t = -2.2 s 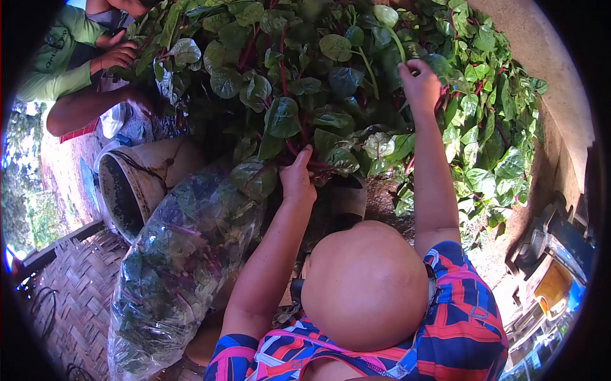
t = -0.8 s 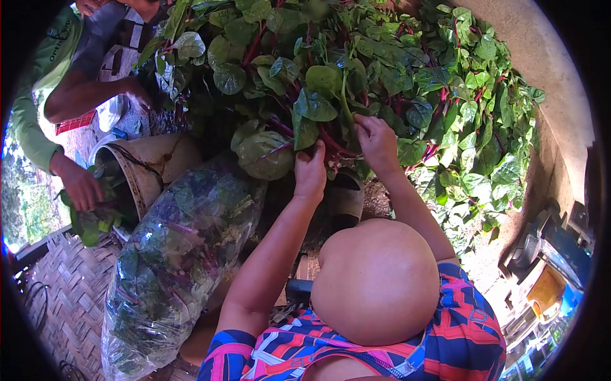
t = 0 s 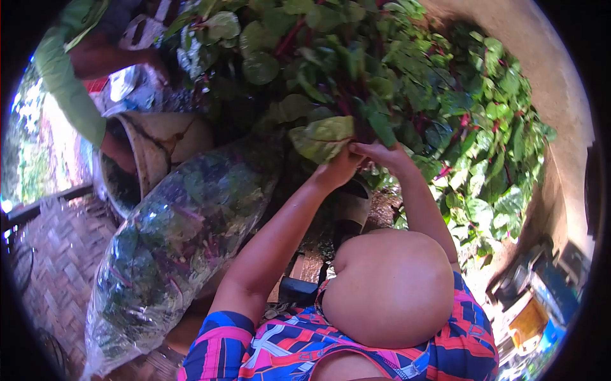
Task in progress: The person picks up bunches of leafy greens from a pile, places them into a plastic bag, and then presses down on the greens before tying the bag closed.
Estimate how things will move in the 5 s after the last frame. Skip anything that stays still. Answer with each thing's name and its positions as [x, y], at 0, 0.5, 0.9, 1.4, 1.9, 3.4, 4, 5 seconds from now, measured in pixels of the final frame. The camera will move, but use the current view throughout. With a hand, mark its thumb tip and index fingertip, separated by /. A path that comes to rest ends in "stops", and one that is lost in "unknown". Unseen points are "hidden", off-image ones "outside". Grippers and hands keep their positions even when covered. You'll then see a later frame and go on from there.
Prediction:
bunch of red-stemmed leafy greens: [339, 100] [334, 96] [353, 86] [322, 21] [37, 249] [133, 184] [85, 202] [81, 202]
large clear plastic bag of greens: [177, 243] [177, 243] [177, 243] [177, 243] [177, 243] [179, 264] [154, 243] [145, 226]
left hand: [367, 154]/[368, 156] [362, 159]/[360, 136] [313, 249]/[308, 217] outside [123, 315]/[110, 317] [106, 310]/[111, 305] [99, 314]/[101, 310] [92, 305]/[87, 297]
right hand: [353, 149]/[355, 138] [353, 142]/[352, 137] [376, 137]/[380, 140] [439, 109]/[447, 111] [46, 273]/[24, 244] [139, 175]/[139, 166] [80, 198]/[80, 180] [92, 206]/[91, 186]

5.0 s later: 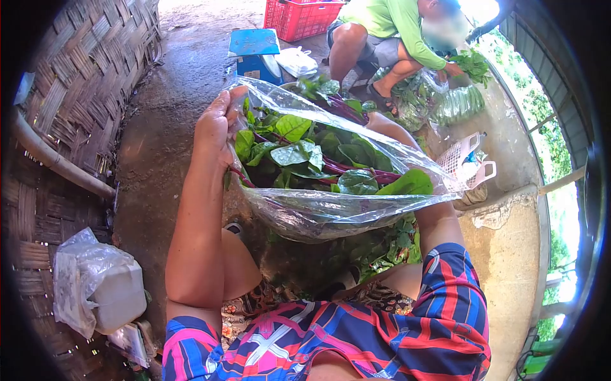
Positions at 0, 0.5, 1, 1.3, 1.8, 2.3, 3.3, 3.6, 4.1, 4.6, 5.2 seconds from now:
bunch of red-stemmed leafy greens: [334, 103] [344, 105] [356, 79] [413, 36] [261, 112] [263, 110] [287, 138] [265, 177] [305, 136] [306, 136] [312, 138]
large clear plastic bag of greens: [329, 171] [328, 165] [329, 167] [329, 168] [317, 195] [314, 190] [319, 185] [316, 192] [327, 169] [320, 170] [305, 171]
left hand: [225, 94]/[245, 92] [225, 93]/[245, 90] [227, 93]/[246, 90] [231, 94]/[250, 88] [227, 95]/[237, 87] [225, 91]/[241, 85] [225, 84]/[241, 82] [219, 89]/[238, 81] [223, 80]/[243, 74] [224, 85]/[239, 78] [222, 93]/[233, 85]
right hand: [359, 132]/[358, 125] [362, 139]/[361, 133] [396, 102]/[391, 100] [460, 45]/[441, 33] [326, 112]/[319, 108] [333, 145]/[327, 117] [374, 176]/[356, 144] [372, 222]/[335, 194] [384, 163]/[375, 146] [371, 160]/[373, 155] [416, 137]/[425, 90]

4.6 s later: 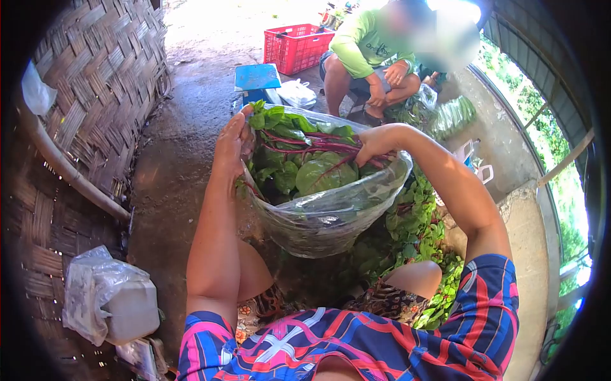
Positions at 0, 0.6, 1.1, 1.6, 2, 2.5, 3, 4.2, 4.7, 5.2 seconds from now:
bunch of red-stemmed leafy greens: [307, 152] [312, 154] [312, 154] [302, 147] [310, 167] [343, 177] [367, 143] [386, 149] hidden hidden
large clear plastic bag of greens: [323, 186] [317, 188] [339, 190] [374, 187] [406, 201] [427, 207] [397, 181] [404, 190] [403, 191] [402, 185]
left hand: [241, 114]/[251, 109] [239, 120]/[247, 115] [255, 132]/[244, 116] [363, 170]/[372, 142] [392, 202]/[396, 191] [420, 209]/[416, 203] [425, 182]/[419, 179] [362, 137]/[336, 118] [375, 115]/[372, 111] [370, 109]/[364, 109]
right hand: [361, 167]/[363, 164] [390, 140]/[395, 103] [398, 127]/[392, 125] [404, 115]/[394, 122] [454, 146]/[438, 156] [487, 177]/[479, 182] [476, 162]/[468, 157] [472, 175]/[464, 171] [467, 174]/[460, 168] [472, 175]/[465, 171]

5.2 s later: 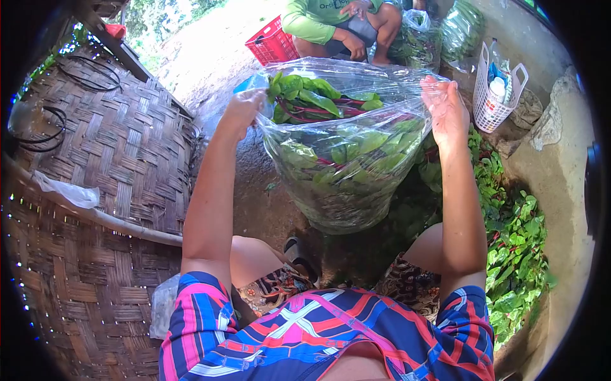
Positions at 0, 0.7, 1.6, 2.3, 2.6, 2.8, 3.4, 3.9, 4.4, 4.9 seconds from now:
large clear plastic bag of greens: [342, 143] [308, 102] [256, 128] [98, 123] [95, 116] [109, 99] [135, 29] [187, 7] [199, 2] [214, 15]
left hand: [263, 93]/[267, 93] [256, 87]/[264, 90] [197, 145]/[200, 148] [76, 160]/[75, 163] [69, 148]/[68, 150] [74, 135]/[74, 135] [113, 60]/[112, 60] [156, 30]/[154, 30] [167, 22]/[165, 22] [173, 33]/[174, 33]
right hand: [454, 83]/[439, 82] [378, 68]/[369, 73] [345, 111]/[340, 114] [128, 82]/[126, 89] [117, 83]/[112, 88] [115, 72]/[111, 76] [152, 3]/[147, 7] outside outside outside

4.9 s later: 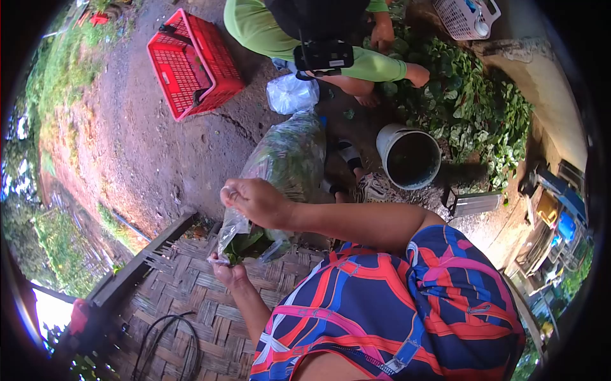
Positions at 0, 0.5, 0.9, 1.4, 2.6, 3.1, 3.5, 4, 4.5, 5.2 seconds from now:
large clear plastic bag of greens: [279, 181] [286, 174] hidden hidden [261, 188] [257, 231] [263, 213] [266, 205] [232, 222] [229, 195]
right hand: [226, 194]/[235, 204] [237, 206]/[239, 194] [313, 166]/[316, 158] [354, 158]/[356, 154] [268, 217]/[252, 165] [285, 208]/[290, 217] [308, 235]/[314, 242] [355, 201]/[347, 196] [327, 246]/[318, 250] [281, 226]/[275, 229]

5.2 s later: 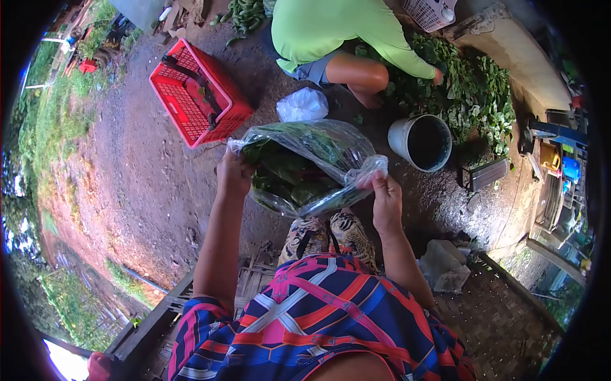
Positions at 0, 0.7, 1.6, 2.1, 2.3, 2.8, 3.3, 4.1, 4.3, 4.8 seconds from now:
large clear plastic bag of greens: [305, 167] [289, 166] [350, 185] [320, 177] [312, 176] [297, 180] [288, 184] [283, 190] stops
left hand: [233, 148]/[239, 146] [221, 167]/[215, 158] [265, 175]/[275, 176] [242, 164]/[252, 160] [236, 163]/[248, 160] [221, 166]/[234, 163] [214, 172]/[223, 168] [208, 186]/[216, 181] stops
right hand: [378, 172]/[367, 186] [354, 183]/[346, 195] [434, 199]/[423, 207] [384, 192]/[371, 201] [363, 195]/[357, 197] [341, 210]/[347, 194] [350, 219]/[355, 197] [362, 193]/[364, 186] [363, 192]/[365, 186] [340, 212]/[346, 190]

